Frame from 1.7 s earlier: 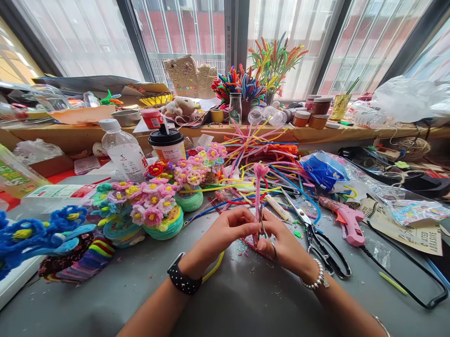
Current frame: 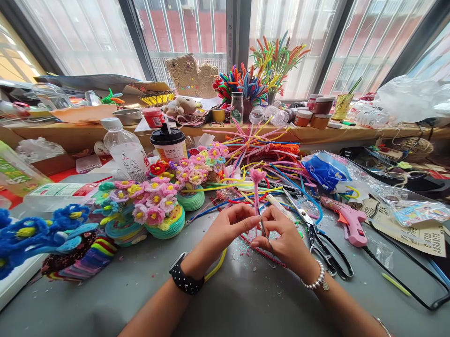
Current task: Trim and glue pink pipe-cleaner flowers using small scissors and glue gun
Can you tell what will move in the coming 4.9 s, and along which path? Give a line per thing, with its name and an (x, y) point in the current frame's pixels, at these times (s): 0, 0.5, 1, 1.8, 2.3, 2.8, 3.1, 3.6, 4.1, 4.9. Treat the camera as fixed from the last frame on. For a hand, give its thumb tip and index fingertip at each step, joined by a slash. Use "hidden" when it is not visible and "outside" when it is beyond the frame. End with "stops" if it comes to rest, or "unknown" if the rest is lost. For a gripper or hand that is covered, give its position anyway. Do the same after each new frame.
right hand: (249, 243)/(264, 247) (256, 244)/(262, 248) (253, 240)/(262, 248) (260, 240)/(260, 253) (253, 239)/(266, 252) (256, 243)/(260, 251) (263, 246)/(254, 252) (261, 246)/(256, 247) (256, 241)/(256, 245) (253, 237)/(262, 252)

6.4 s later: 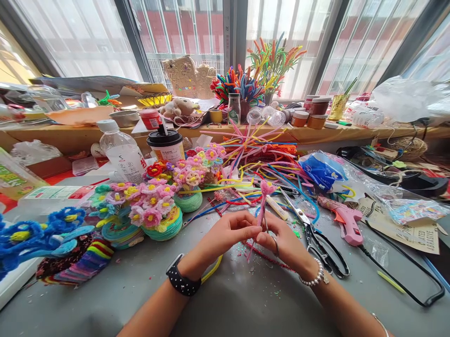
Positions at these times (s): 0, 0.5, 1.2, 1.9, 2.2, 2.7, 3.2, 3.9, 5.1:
pink pipe-cleaner flower: (263, 203) (259, 202) (260, 202) (258, 202) (258, 201) (259, 203) (256, 201) (252, 197) (258, 188)
small metal scissors: (267, 230) (266, 228) (265, 229) (266, 224) (265, 223) (264, 225) (264, 223) (273, 214) (282, 208)
left hand: (262, 231)/(259, 235) (261, 229)/(256, 233) (260, 228)/(255, 231) (263, 229)/(257, 234) (260, 226)/(256, 230) (264, 231)/(257, 235) (262, 227)/(258, 234) (256, 219)/(254, 225) (259, 223)/(256, 230)
right hand: (256, 237)/(249, 240) (251, 235)/(256, 242) (258, 240)/(252, 245) (253, 234)/(261, 244) (253, 234)/(265, 250) (253, 234)/(255, 245) (252, 233)/(264, 249) (257, 220)/(264, 237) (267, 210)/(260, 222)

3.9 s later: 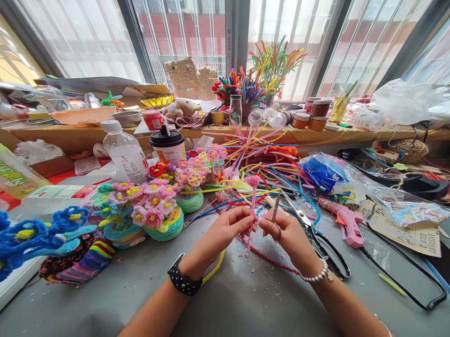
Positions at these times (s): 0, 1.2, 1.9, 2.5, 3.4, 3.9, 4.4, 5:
pink pipe-cleaner flower: (254, 198) (260, 189) (259, 184) (260, 186) (252, 184) (251, 180) (262, 180) (265, 185)
small metal scissors: (274, 215) (284, 210) (260, 234) stops
left hand: (258, 220)/(256, 225) (260, 224)/(258, 231) (257, 220)/(253, 230) (261, 225)/(254, 232) (262, 226)/(253, 235) (258, 222)/(252, 230) (259, 220)/(257, 231) (260, 223)/(257, 238)
right hand: (258, 221)/(265, 238) (269, 212)/(261, 223) (257, 253)/(253, 253) (251, 247)/(265, 252) (253, 251)/(260, 256) (249, 245)/(267, 258) (262, 249)/(255, 253) (257, 254)/(253, 253)

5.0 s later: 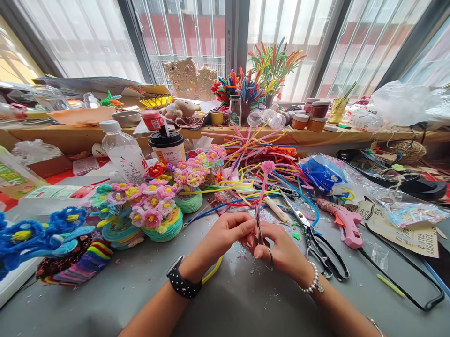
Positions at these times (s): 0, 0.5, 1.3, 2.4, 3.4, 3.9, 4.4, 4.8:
right hand: (256, 255)/(252, 254) (252, 252)/(259, 254) (255, 256)/(256, 255) (252, 254)/(258, 254) (247, 245)/(257, 256) (262, 248)/(253, 251) (257, 249)/(248, 253) (252, 247)/(254, 252)

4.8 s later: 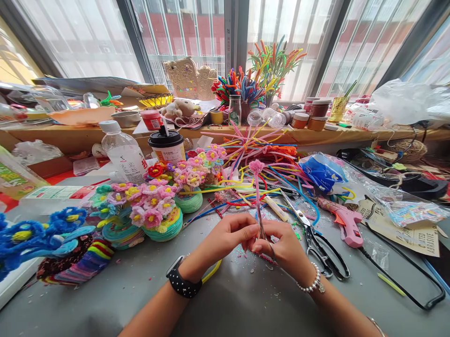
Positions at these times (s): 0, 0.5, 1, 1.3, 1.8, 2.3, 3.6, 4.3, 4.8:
left hand: (262, 229)/(256, 240) (260, 225)/(252, 234) (256, 218)/(248, 224) (256, 220)/(249, 226) (260, 227)/(253, 233) stops
right hand: (252, 246)/(254, 252) (245, 242)/(268, 253) (243, 245)/(270, 252) (254, 256)/(255, 254) (254, 253)/(249, 251) (255, 252)/(258, 255) (247, 246)/(263, 252) (254, 245)/(261, 254) (250, 240)/(259, 254)

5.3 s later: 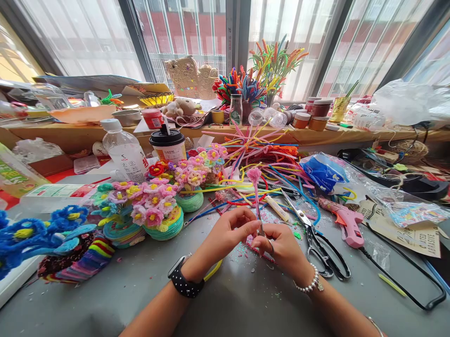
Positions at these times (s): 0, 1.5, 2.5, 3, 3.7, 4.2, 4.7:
pink pipe-cleaner flower: (256, 193) (261, 194) (259, 196) (254, 198) (261, 200) (263, 204) (259, 201)
right hand: (249, 239)/(261, 254) (262, 240)/(257, 254) (251, 238)/(259, 249) (246, 242)/(272, 251) (258, 244)/(254, 249) (256, 245)/(253, 250) (251, 241)/(263, 251)

